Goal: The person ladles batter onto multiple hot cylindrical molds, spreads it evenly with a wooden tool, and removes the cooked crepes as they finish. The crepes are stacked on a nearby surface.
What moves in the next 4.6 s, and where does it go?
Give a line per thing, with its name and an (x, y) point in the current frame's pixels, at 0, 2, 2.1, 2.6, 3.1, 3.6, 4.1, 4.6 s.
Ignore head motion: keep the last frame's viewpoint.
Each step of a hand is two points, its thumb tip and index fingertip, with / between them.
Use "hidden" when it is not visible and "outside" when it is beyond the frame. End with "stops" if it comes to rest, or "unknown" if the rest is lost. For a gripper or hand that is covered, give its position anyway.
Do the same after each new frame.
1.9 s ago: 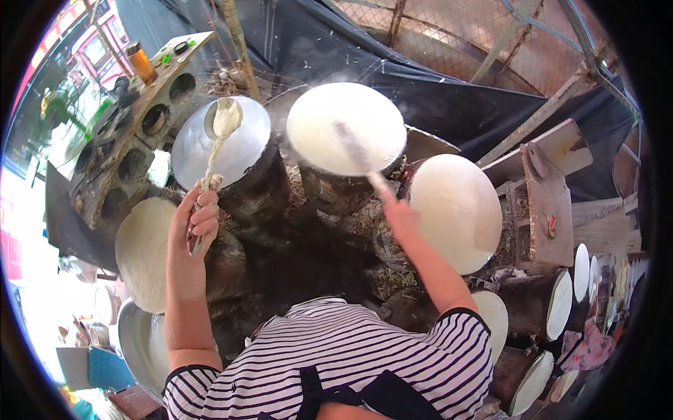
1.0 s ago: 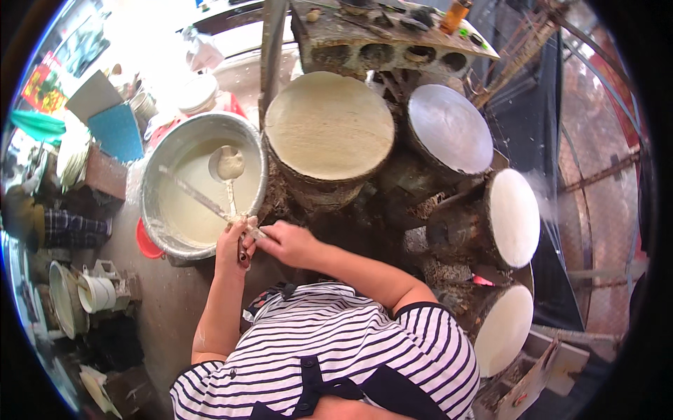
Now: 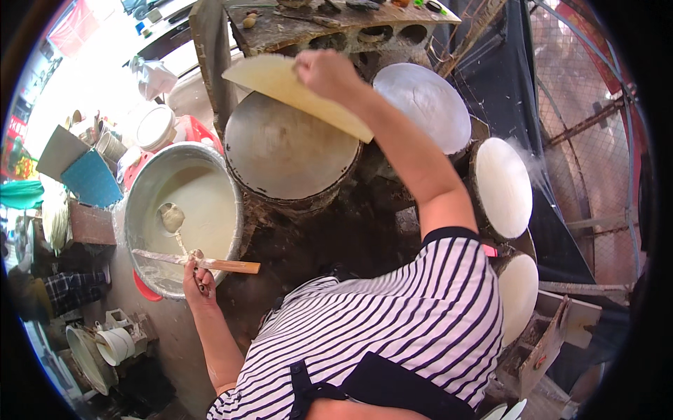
metal ladle: (182, 246) (175, 260) (176, 264) (187, 267) (194, 256) (205, 245) (98, 253) (173, 270)
long spreader with wooden handle: (196, 261) (176, 265) (175, 273) (179, 285) (211, 243) (223, 244) (122, 193) (173, 175)
thin round crepe: (294, 92) outside outside hidden hidden hidden hidden hidden
left hand: (189, 260)/(193, 256) (161, 261)/(163, 262) (166, 267)/(169, 268) (189, 282)/(197, 283) (207, 265)/(209, 271) (211, 251)/(210, 255) (118, 271)/(124, 271) (176, 283)/(178, 290)
right hand: (297, 70)/(299, 70) outside outside (206, 303)/(208, 303) (235, 247)/(240, 245) (249, 249)/(251, 248) (189, 186)/(181, 179) (248, 214)/(242, 203)

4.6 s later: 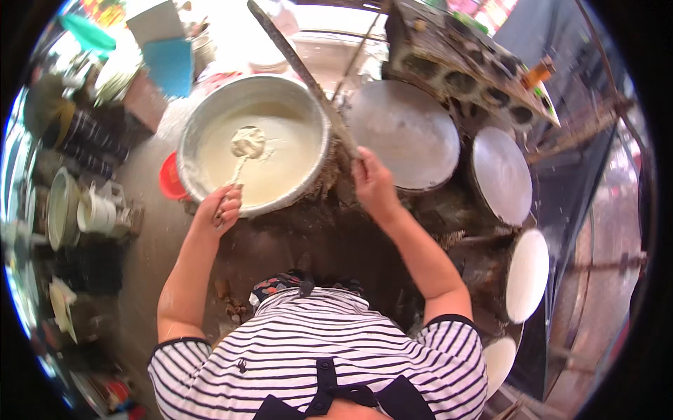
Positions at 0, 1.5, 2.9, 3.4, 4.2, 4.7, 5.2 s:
metal ladle: (238, 171) (513, 175) (502, 153) (498, 147) (488, 146) (480, 141) (473, 142)
long spreader with wooden handle: (313, 89) (510, 218) (507, 175) (509, 185) (497, 164) stops
left hand: (230, 185)/(229, 192) (497, 185)/(498, 177) (495, 178)/(492, 180) (491, 171)/(488, 175) (483, 171)/(482, 176) (476, 167)/(475, 173) (469, 169)/(469, 175)
right hand: (356, 163)/(357, 150) (495, 230)/(495, 226) (499, 196)/(499, 192) (501, 195)/(501, 191) (502, 197)/(500, 187) (510, 199)/(505, 190) (516, 192)/(510, 185)

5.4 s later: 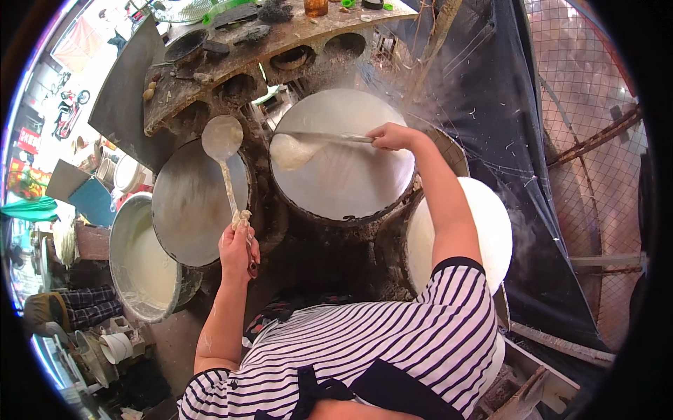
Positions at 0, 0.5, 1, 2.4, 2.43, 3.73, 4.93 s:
metal ladle: (229, 189) (226, 189) (214, 194) (265, 211) (264, 212) (252, 178) (283, 184)
long spreader with wooden handle: (331, 138) (322, 179) (277, 205) (323, 224) (333, 225) (395, 167) (384, 177)
left hand: (243, 223)/(248, 228) (233, 222)/(237, 228) (216, 227)/(218, 235) (265, 243)/(266, 252) (266, 243)/(266, 251) (249, 215)/(250, 224) (275, 222)/(274, 231)
right hand: (378, 149)/(367, 145) (325, 223)/(324, 223) (274, 222)/(266, 226) (333, 249)/(327, 262) (339, 248)/(335, 261) (392, 221)/(401, 197) (377, 216)/(389, 194)

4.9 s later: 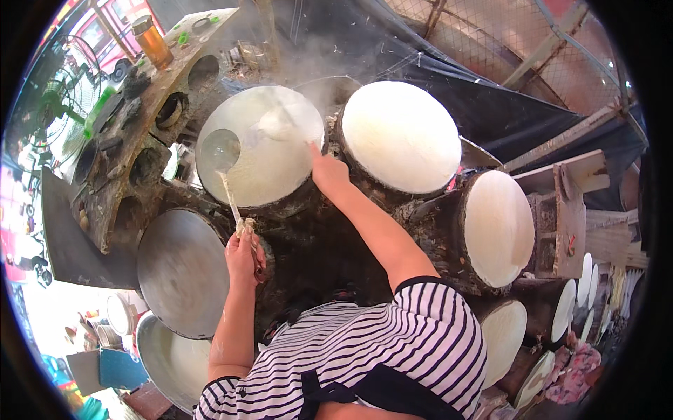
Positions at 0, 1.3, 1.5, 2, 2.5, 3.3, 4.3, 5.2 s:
metal ladle: (230, 195) (231, 184) (195, 194) (124, 316) (174, 393) (200, 379) hidden hidden
long spreader with wooden handle: (301, 134) (253, 191) (275, 160) (306, 128) (240, 165) (215, 385) (245, 401) (231, 399)
thin round crepe: (503, 341) (503, 341) (503, 341) (503, 341) (503, 341) (503, 341) (540, 357) (435, 418)
left hand: (247, 229)/(252, 238) (234, 199)/(241, 199) (179, 211)/(181, 219) (131, 346)/(141, 357) (184, 407)/(189, 409) (211, 391)/(211, 384) (249, 402)/(249, 395) (230, 410)/(231, 402)
right hand: (320, 167)/(315, 144) (266, 216)/(263, 204) (300, 205)/(295, 187) (324, 159)/(312, 145) (284, 171)/(277, 163) (242, 383)/(244, 376) (539, 384)/(536, 379) outside

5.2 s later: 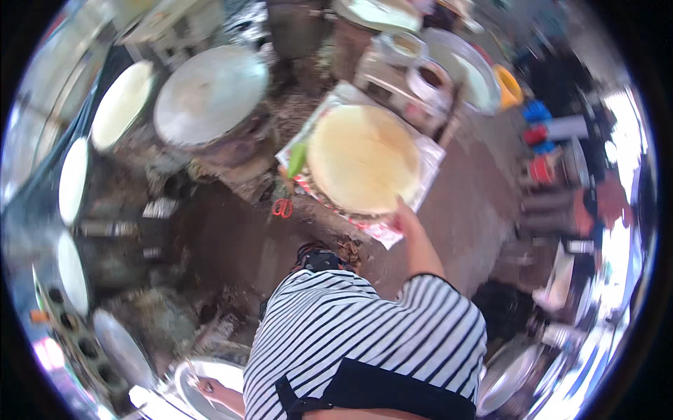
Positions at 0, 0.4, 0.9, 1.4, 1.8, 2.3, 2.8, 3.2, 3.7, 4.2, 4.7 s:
metal ladle: hidden (222, 390) (233, 380) (234, 372) (211, 388) outside (162, 403) (96, 352) (112, 350) (120, 361) (128, 376)
long spreader with wooden handle: (215, 378) (229, 382) (218, 365) (202, 372) (187, 375) (150, 416) (119, 349) (102, 306) (102, 313) (106, 331) (106, 327)
left hand: (200, 383)/(196, 377) (227, 389)/(223, 384) (234, 374)/(233, 367) (231, 363)/(233, 359) (213, 385)/(213, 383) outside (171, 403)/(168, 399) (102, 348)/(105, 345) (123, 344)/(123, 349) (131, 351)/(130, 357) (131, 359)/(134, 362)
right hand: (398, 195)/(391, 208) (250, 225)/(259, 229) (220, 353)/(222, 350) (188, 357)/(189, 354) (171, 360)/(175, 359) (120, 378)/(126, 392) (122, 331)/(126, 333) (111, 296)/(114, 299) (114, 300)/(111, 301) (114, 313)/(110, 314) (113, 317)/(112, 318)

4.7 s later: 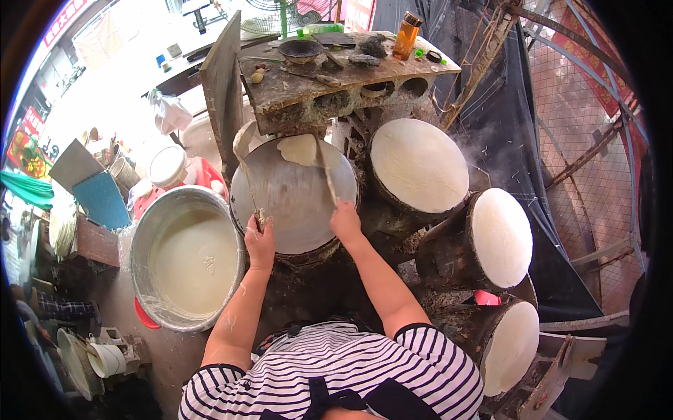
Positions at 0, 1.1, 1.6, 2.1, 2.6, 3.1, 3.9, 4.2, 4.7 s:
metal ladle: (250, 184) (202, 232) (207, 249) (191, 275) (197, 299) (192, 296) (183, 292) (189, 289) (193, 291)
long spreader with wooden handle: (329, 181) (307, 187) (300, 195) (289, 189) (283, 189) (328, 237) (278, 265) (271, 260) (300, 262)
left hand: (268, 218)/(264, 216) (230, 256)/(232, 260) (234, 271)/(237, 274) (221, 292)/(226, 295) (219, 305)/(224, 307) (216, 312)/(221, 316) (202, 315)/(205, 319) (208, 312)/(211, 315) (216, 309)/(217, 314)
right hand: (334, 211)/(334, 201) (318, 200)/(313, 189) (330, 211)/(320, 203) (329, 190)/(317, 188) (328, 176)/(318, 176) (326, 250)/(327, 249) (277, 281)/(270, 288) (279, 276)/(275, 287) (307, 275)/(305, 286)

